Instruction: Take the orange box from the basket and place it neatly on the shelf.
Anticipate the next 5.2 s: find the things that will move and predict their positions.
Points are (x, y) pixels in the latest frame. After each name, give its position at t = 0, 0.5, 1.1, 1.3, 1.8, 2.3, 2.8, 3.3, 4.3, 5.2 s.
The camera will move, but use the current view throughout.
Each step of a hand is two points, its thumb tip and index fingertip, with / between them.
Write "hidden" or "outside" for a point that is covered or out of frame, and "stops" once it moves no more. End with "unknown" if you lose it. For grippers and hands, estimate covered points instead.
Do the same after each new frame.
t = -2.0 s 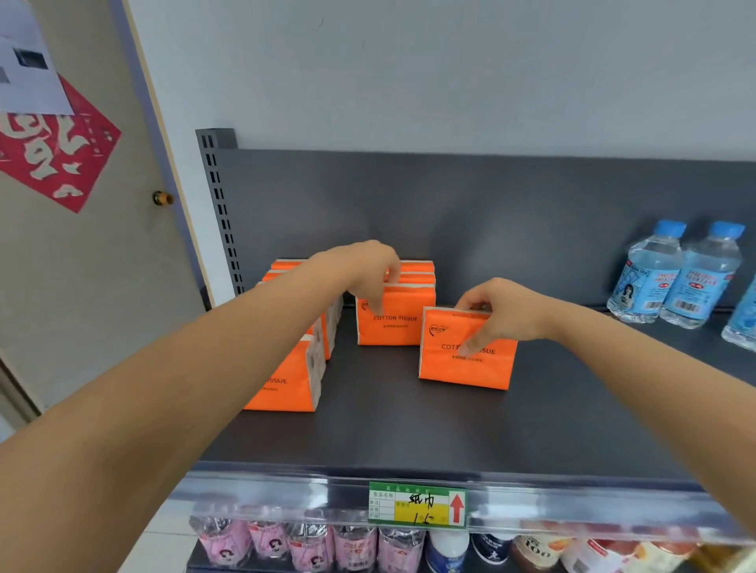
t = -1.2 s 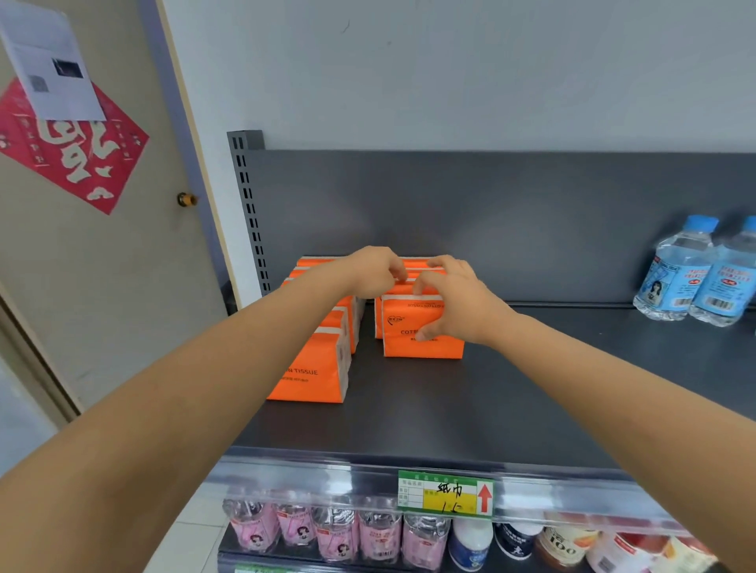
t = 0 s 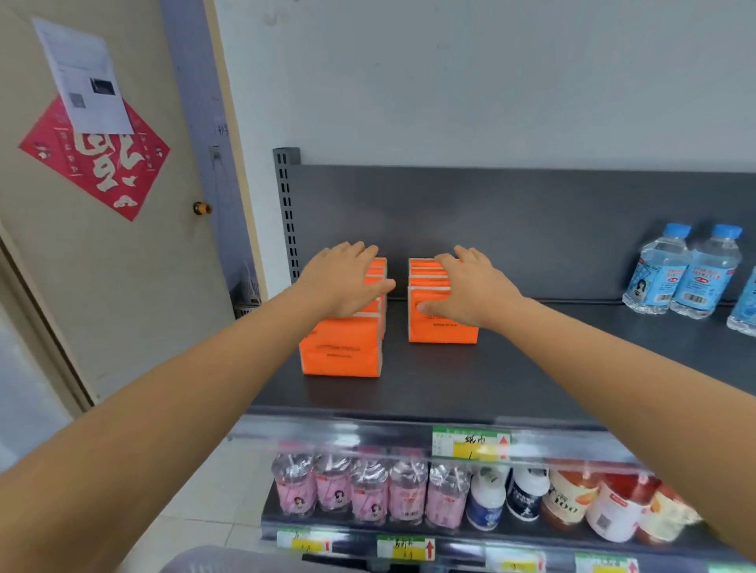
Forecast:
orange tissue pack: hidden outside outside outside outside outside (170, 560) (368, 331) (433, 319) (463, 310)
orange tissue pack: hidden outside outside outside outside outside outside (476, 404) (468, 350) (444, 348)
left hand: (394, 279)/(374, 241) (198, 492)/(182, 402) outside outside outside outside (181, 515)/(218, 564) (353, 321)/(377, 316) (415, 311)/(447, 294) (453, 304)/(449, 279)
right hand: (417, 306)/(437, 252) (218, 552)/(275, 445) outside outside outside outside outside (466, 360)/(460, 370) (475, 371)/(496, 299) (447, 365)/(463, 294)

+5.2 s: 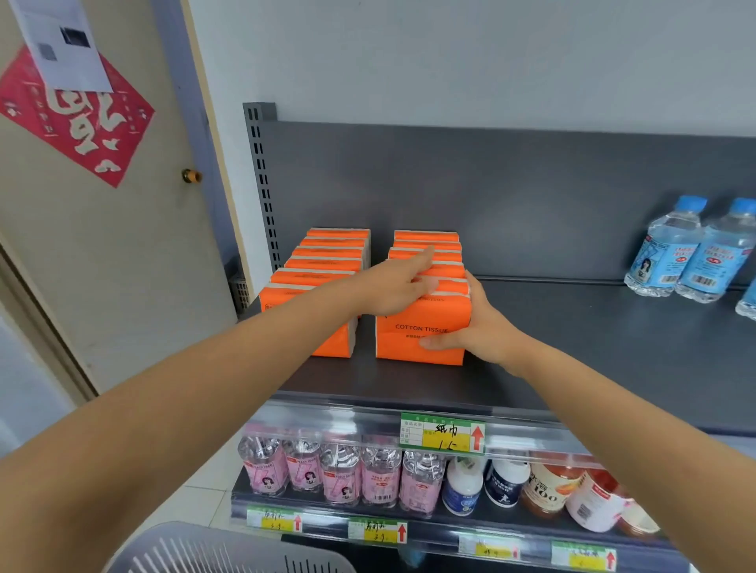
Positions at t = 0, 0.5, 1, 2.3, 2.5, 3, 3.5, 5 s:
orange tissue pack: (444, 287) (427, 283) stops
orange tissue pack: outside outside outside outside outside outside (347, 396) (506, 239)
orange tissue pack: outside outside outside outside outside outside (474, 413) (510, 273)
left hand: (434, 280)/(432, 253) (394, 273)/(379, 218) (138, 457)/(125, 364) outside outside outside/(167, 567) (303, 394)/(345, 348) (493, 218)/(502, 214)
right hand: (424, 346)/(446, 269) (410, 311)/(466, 213) (157, 489)/(255, 369) outside outside outside/(255, 570) (437, 412)/(444, 344) (531, 274)/(534, 229)

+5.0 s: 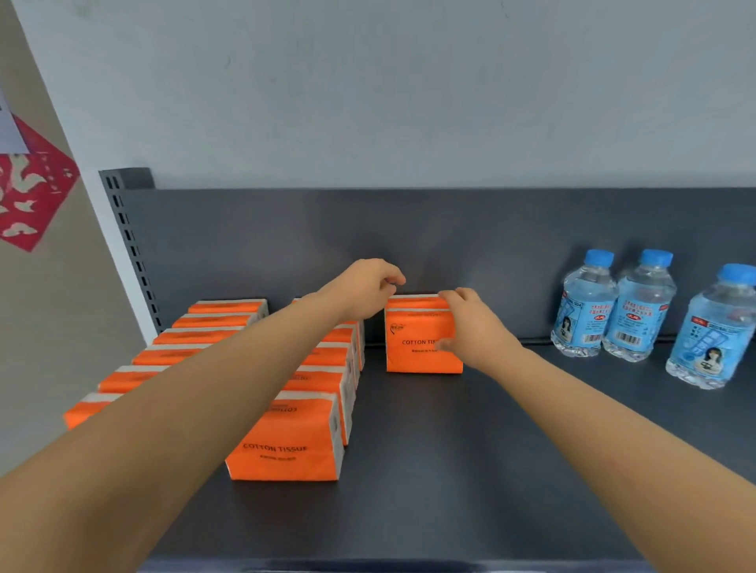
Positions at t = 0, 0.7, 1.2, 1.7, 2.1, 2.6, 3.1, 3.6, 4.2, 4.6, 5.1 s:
orange tissue pack: (423, 340) (433, 326) stops
orange tissue pack: outside outside outside outside outside outside outside outside (35, 525) (393, 334) (427, 356)
orange tissue pack: outside outside outside outside outside outside outside outside outside (526, 443) (558, 381)
left hand: (390, 284)/(403, 277) (180, 379)/(201, 317) outside outside outside outside outside outside outside/(38, 449) (366, 335)/(376, 286) (410, 357)/(410, 318)
right hand: (438, 344)/(441, 291) (289, 399)/(313, 318) outside outside outside outside outside outside outside (569, 382)/(505, 387) (649, 352)/(537, 360)

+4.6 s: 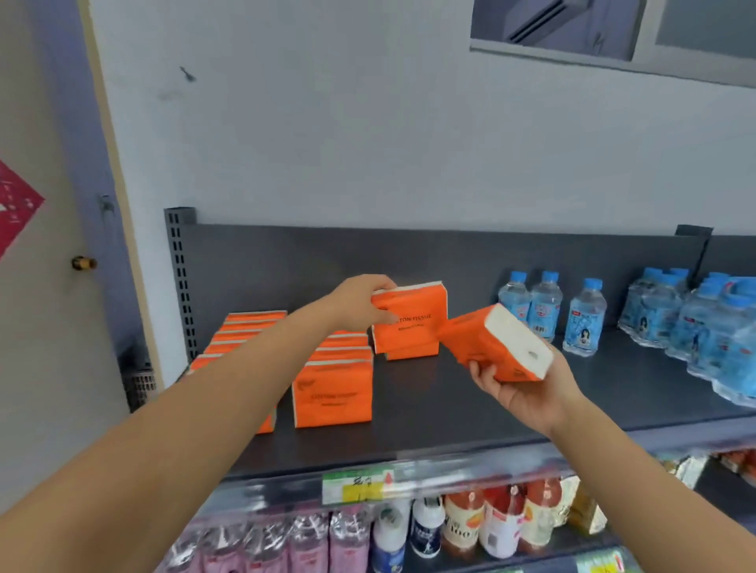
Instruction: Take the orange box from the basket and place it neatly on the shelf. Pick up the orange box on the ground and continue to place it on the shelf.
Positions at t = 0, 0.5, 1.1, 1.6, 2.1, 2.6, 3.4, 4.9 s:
orange tissue pack: (410, 317) (416, 345) (427, 324) (427, 324) (427, 324) (427, 324) hidden hidden
orange tissue pack: (496, 344) (504, 333) (456, 343) (426, 351) (417, 353) (420, 353) (417, 338) hidden
left hand: (397, 316)/(396, 289) (406, 344)/(402, 319) (444, 344)/(456, 319) (414, 346)/(419, 314) (406, 351)/(417, 318) (408, 352)/(412, 321) (492, 400)/(469, 337) outside
right hand: (510, 326)/(480, 335) (545, 315)/(489, 335) (448, 350)/(457, 340) (432, 356)/(439, 342) (424, 355)/(432, 341) (436, 370)/(434, 347) (527, 447)/(567, 391) outside

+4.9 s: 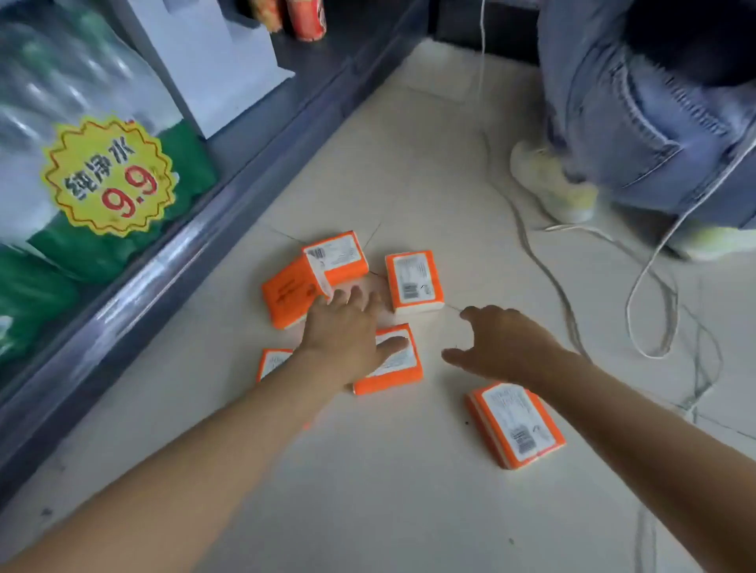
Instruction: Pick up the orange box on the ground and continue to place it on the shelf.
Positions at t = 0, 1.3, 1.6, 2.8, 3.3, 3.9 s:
orange tissue pack: (389, 359) (381, 364) (374, 374) (369, 443) (366, 411) hidden
orange tissue pack: (515, 423) (459, 412) (438, 425) (465, 448) (464, 383) hidden
left hand: (406, 336)/(375, 286) (354, 396)/(370, 334) (384, 373)/(359, 353) (385, 447)/(374, 401) (352, 402)/(362, 372) unknown
right hand: (441, 351)/(461, 320) (449, 418)/(454, 375) (449, 442)/(428, 392) (462, 468)/(470, 417) (466, 396)/(478, 350) unknown

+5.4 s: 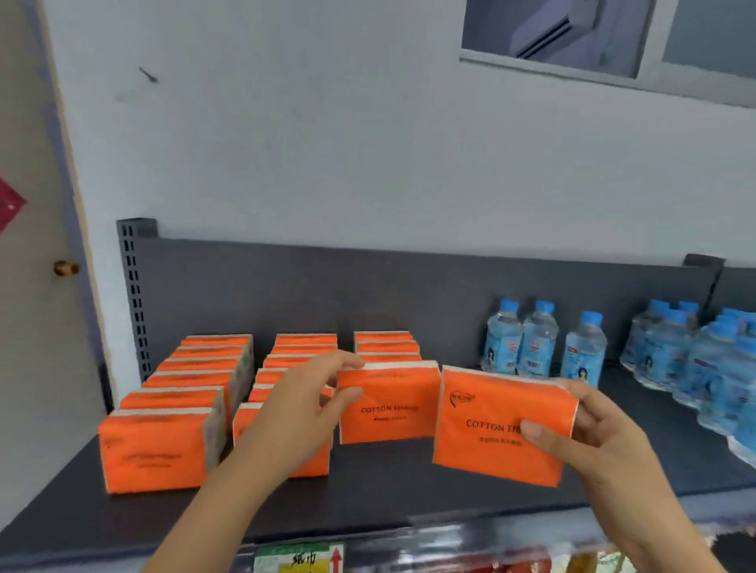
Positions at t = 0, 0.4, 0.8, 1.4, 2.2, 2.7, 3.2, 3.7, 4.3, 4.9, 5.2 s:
orange tissue pack: (389, 403) (396, 395) (398, 385) (397, 386) (397, 386) hidden hidden hidden hidden hidden hidden
orange tissue pack: (503, 426) (447, 421) (409, 424) (399, 426) (399, 426) hidden hidden hidden hidden hidden hidden
left hand: (366, 387)/(376, 366) (384, 390)/(390, 365) (365, 385)/(375, 348) (368, 387)/(376, 340) outside outside outside outside outside outside outside
right hand: (524, 452)/(526, 393) (461, 440)/(457, 400) (409, 428)/(423, 378) (405, 434)/(454, 374) outside outside outside outside outside outside outside

